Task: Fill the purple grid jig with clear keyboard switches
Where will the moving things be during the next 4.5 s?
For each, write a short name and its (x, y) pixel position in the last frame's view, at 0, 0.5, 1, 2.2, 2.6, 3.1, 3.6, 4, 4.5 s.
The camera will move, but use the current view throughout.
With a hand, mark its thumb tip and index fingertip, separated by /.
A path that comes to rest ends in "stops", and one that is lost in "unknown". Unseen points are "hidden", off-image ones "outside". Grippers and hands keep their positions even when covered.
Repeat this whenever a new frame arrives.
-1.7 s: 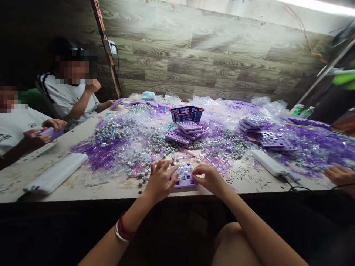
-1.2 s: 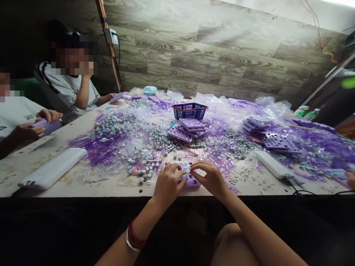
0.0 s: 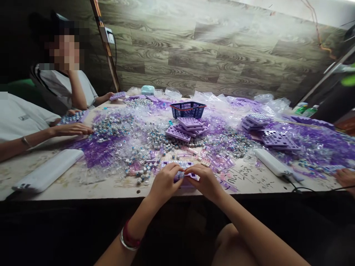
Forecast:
right hand: (187, 175)/(184, 175) (186, 176)/(183, 179) (185, 174)/(184, 182) (187, 176)/(184, 176) (186, 176)/(182, 179) (189, 177)/(187, 182) (188, 175)/(189, 182) (189, 176)/(190, 181) (188, 175)/(185, 178)

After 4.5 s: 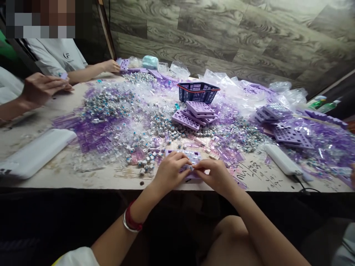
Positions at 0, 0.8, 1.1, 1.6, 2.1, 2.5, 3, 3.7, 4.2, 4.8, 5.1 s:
clear keyboard switch: hidden hidden hidden hidden hidden hidden hidden (211, 131) (201, 168) (202, 169) (195, 170)
left hand: (190, 169)/(192, 166) (190, 169)/(192, 164) (192, 168)/(191, 168) (191, 167)/(191, 170) (190, 169)/(190, 171) (182, 163)/(186, 160) (178, 161)/(182, 162) (177, 163)/(183, 165) (177, 164)/(183, 163) (121, 170)/(124, 165) (124, 169)/(127, 165)
right hand: (196, 169)/(193, 172) (195, 168)/(193, 169) (195, 168)/(192, 171) (193, 166)/(195, 176) (191, 169)/(191, 172) (251, 149)/(228, 152) (222, 131)/(217, 123) (216, 137)/(208, 136) (203, 173)/(198, 171) (204, 173)/(202, 170) (198, 172)/(194, 170)

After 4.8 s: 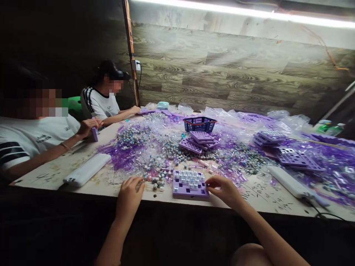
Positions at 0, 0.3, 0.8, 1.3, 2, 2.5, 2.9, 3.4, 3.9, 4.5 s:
left hand: (143, 182)/(145, 179) (146, 179)/(147, 178) (161, 183)/(165, 182) (167, 183)/(171, 179) (183, 179)/(185, 175) (204, 184)/(204, 181) (200, 185)/(202, 184) (200, 184)/(201, 180) stops
right hand: (208, 188)/(205, 185) (202, 187)/(199, 185) (202, 186)/(199, 187) (202, 184)/(198, 185) (204, 181)/(201, 178) (204, 184)/(203, 184) (210, 181)/(208, 180) (206, 183)/(205, 182) (203, 184)/(201, 183) (203, 184)/(203, 184)

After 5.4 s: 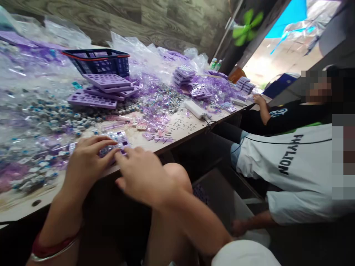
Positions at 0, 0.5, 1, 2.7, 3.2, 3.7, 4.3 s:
left hand: (118, 147)/(116, 144) (120, 147)/(116, 144) (121, 148)/(116, 144) (117, 149)/(115, 143) (117, 149)/(115, 144) (115, 151)/(114, 148) (113, 155)/(113, 150)
right hand: (120, 177)/(119, 161) (74, 227)/(75, 223) (73, 242)/(63, 252) unknown

